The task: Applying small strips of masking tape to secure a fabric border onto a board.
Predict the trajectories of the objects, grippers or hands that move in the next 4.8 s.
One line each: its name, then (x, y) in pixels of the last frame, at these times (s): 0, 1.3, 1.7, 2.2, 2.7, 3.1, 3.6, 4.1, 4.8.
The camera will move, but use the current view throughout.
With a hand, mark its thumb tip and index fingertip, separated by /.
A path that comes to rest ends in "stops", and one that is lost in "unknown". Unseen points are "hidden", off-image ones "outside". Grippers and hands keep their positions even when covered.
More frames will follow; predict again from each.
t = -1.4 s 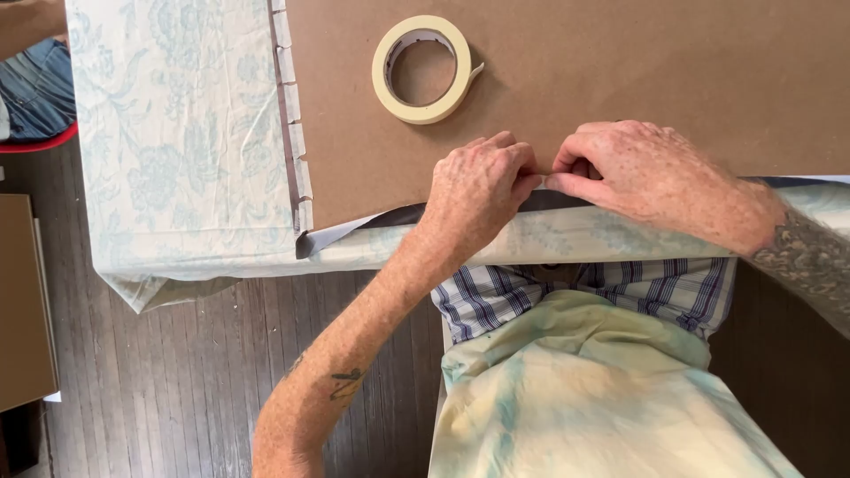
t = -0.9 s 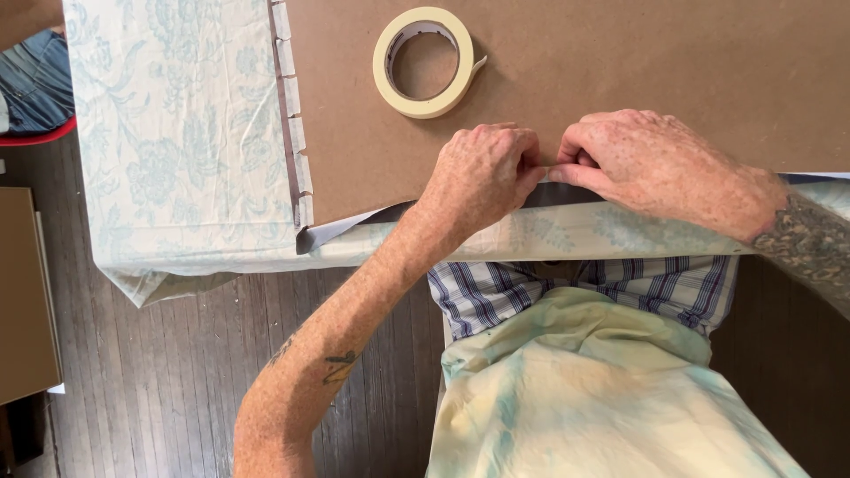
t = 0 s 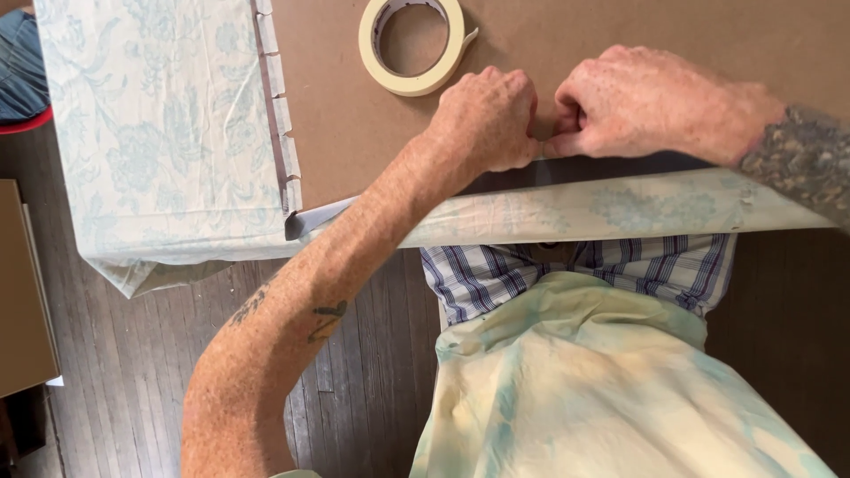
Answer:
masking tape roll: (410, 40) (410, 40) (410, 40) (410, 40) (410, 40) (410, 40) (410, 40) (410, 40) (426, 21)
left hand: (553, 155)/(518, 133) (562, 203)/(537, 176) (588, 240)/(541, 169) (593, 246)/(541, 170) (584, 241)/(539, 166) (583, 237)/(539, 166) (571, 230)/(539, 173) (575, 240)/(532, 157) (458, 79)/(470, 7)
right hand: (541, 157)/(593, 145) (564, 127)/(580, 145) (518, 146)/(545, 153) (506, 147)/(529, 156) (480, 152)/(497, 158) (462, 150)/(483, 158) (499, 148)/(520, 148) (571, 133)/(582, 150) (492, 43)/(485, 9)

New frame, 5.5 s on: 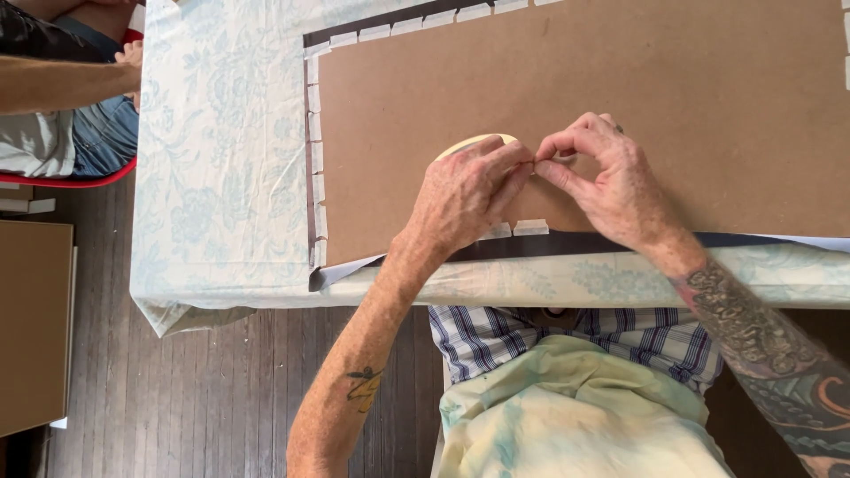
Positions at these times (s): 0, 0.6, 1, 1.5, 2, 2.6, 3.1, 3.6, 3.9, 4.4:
masking tape roll: (475, 146) (437, 124) (446, 115) (446, 125) stops
masking tape strip: hidden (611, 219) (593, 232) (576, 234) (566, 234) (563, 232) (565, 228) (572, 230) stops
left hand: (529, 170)/(530, 164) (491, 134)/(480, 123) (491, 143)/(488, 86) (571, 230)/(575, 215) (556, 226)/(560, 205) (554, 225)/(562, 205) (560, 231)/(563, 211) (560, 235)/(563, 211) (552, 246)/(543, 219) (567, 285)/(546, 233)
right hand: (536, 169)/(536, 157) (620, 241)/(606, 222) (600, 239)/(597, 231) (584, 232)/(593, 217) (567, 235)/(582, 217) (567, 235)/(578, 216) (566, 236)/(579, 218) (595, 225)/(585, 207) (584, 241)/(585, 216) (585, 243)/(585, 222)

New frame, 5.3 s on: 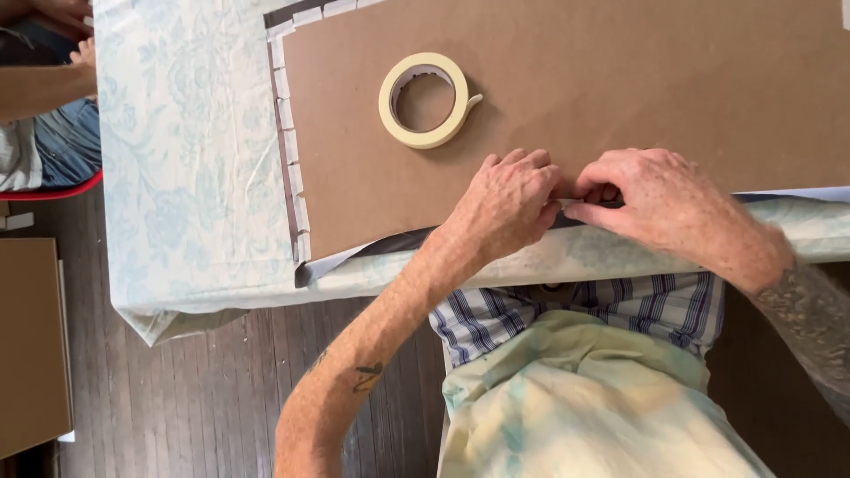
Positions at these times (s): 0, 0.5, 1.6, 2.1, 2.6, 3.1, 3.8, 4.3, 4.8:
dark fabric border: (564, 219) (560, 220) (570, 215) (555, 218) (552, 216) (579, 216) (587, 218) stops
left hand: (556, 204)/(547, 196) (557, 204)/(544, 203) (550, 193)/(540, 186) (559, 192)/(544, 165) (540, 197)/(545, 168) (550, 196)/(552, 183) (565, 244)/(563, 211) (599, 265)/(568, 204) (604, 265)/(569, 203)
right hand: (568, 213)/(582, 204) (572, 204)/(586, 203) (563, 201)/(586, 198) (559, 205)/(587, 214) (559, 203)/(595, 213) (563, 203)/(600, 208) (567, 196)/(596, 204) (575, 198)/(616, 197) (586, 196)/(637, 192)

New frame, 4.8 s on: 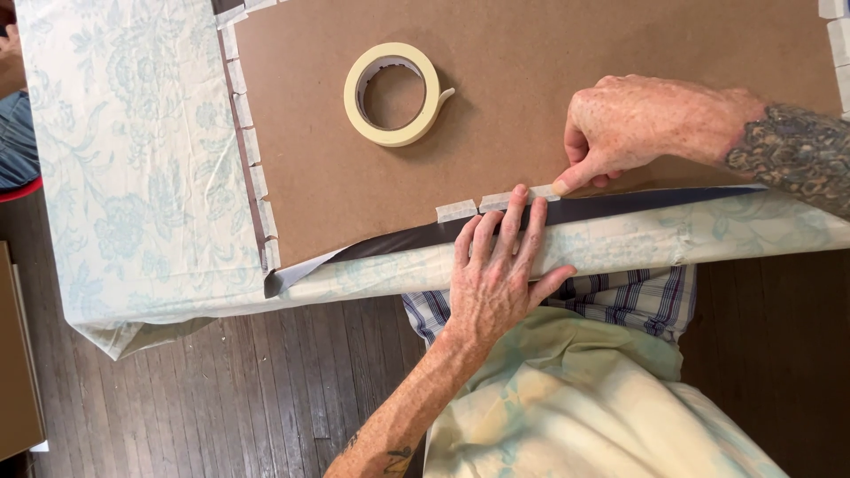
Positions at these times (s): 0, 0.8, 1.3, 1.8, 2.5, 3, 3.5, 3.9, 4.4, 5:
masking tape roll: (392, 94) (392, 94) (392, 94) (392, 94) (392, 94) (392, 94) (392, 94) (392, 94) (389, 89) (446, 99)
left hand: (575, 265)/(539, 201) (573, 269)/(537, 203) (568, 272)/(528, 207) (571, 271)/(527, 217) (572, 270)/(529, 216) (565, 268)/(523, 212) (560, 267)/(517, 209) (559, 269)/(520, 214) (415, 154)/(404, 94) (501, 124)/(515, 112)
right hand: (556, 193)/(608, 188) (579, 183)/(601, 177) (519, 193)/(536, 196) (531, 198)/(547, 193) (531, 193)/(546, 188) (503, 195)/(520, 191) (458, 196)/(483, 199) (476, 201)/(497, 196) (436, 119)/(425, 69) (543, 127)/(539, 102)

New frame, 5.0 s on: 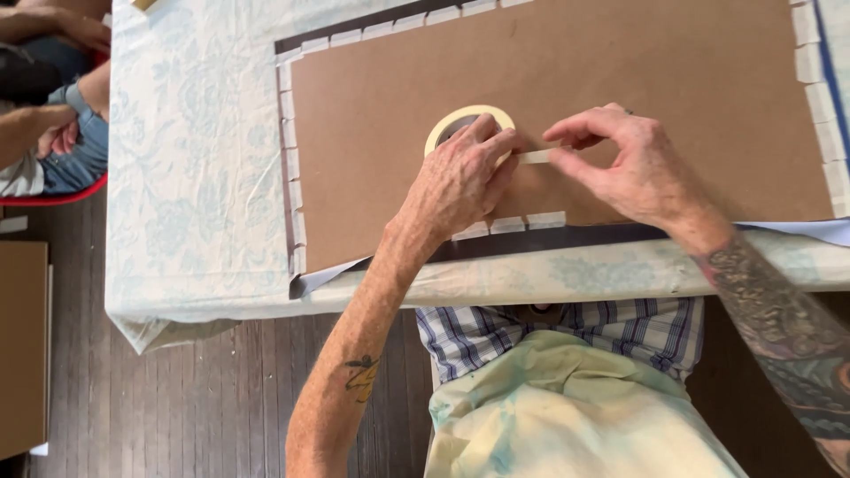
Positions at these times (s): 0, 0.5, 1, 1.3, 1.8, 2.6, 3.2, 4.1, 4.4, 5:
masking tape roll: (469, 135) (479, 137) (461, 120) (454, 127) stops
masking tape strip: (535, 157) (562, 148) (595, 159) (647, 210) (609, 225) (588, 226) stops
dark fabric border: (551, 238) (551, 238) (551, 238) (551, 238) (551, 238) (551, 238) (551, 238) (551, 238) (551, 238) (581, 240)
left hand: (515, 158)/(528, 148) (543, 156)/(537, 151) (515, 127)/(514, 126) (509, 143)/(515, 95) (577, 197)/(569, 166) (579, 220)/(583, 197) (568, 216)/(579, 194) (575, 231)/(575, 204) (555, 228)/(575, 204) (578, 229)/(580, 206)
right hand: (551, 162)/(548, 141) (542, 160)/(548, 141) (559, 169)/(570, 154) (635, 233)/(627, 153) (625, 238)/(616, 211) (593, 222)/(604, 224) (590, 225)/(597, 223) (600, 231)/(602, 214) (628, 217)/(609, 203) (603, 232)/(601, 222)

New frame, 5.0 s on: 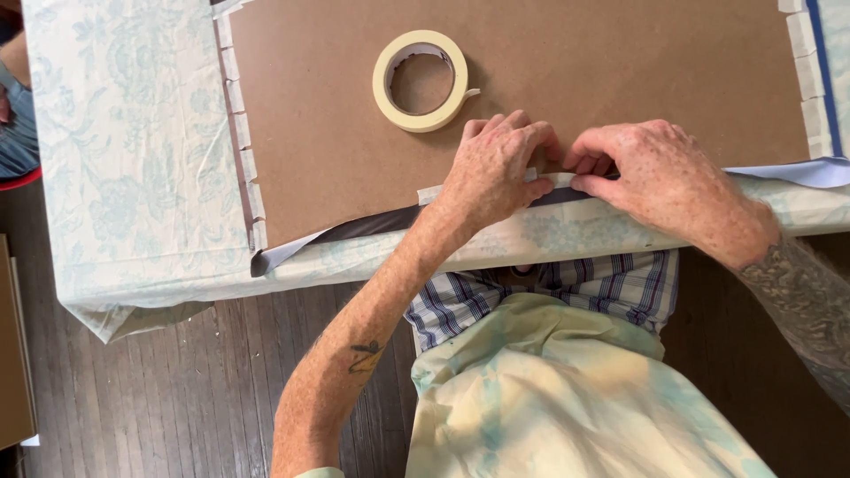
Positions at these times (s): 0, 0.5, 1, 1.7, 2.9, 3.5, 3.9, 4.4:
dark fabric border: (554, 197) (559, 199) (548, 199) (566, 199) (572, 205) (558, 206) (556, 203) (567, 199)
left hand: (550, 184)/(551, 159) (552, 182)/(548, 181) (535, 155)/(543, 168) (556, 168)/(555, 160) (542, 173)/(546, 166) (545, 167)/(550, 151) (549, 172)/(551, 152) (554, 190)/(535, 134)
right hand: (575, 186)/(572, 174) (575, 184)/(564, 168) (566, 187)/(584, 185) (560, 182)/(600, 187) (565, 180)/(593, 184) (566, 178)/(585, 177) (571, 175)/(572, 174) (572, 186)/(611, 163)

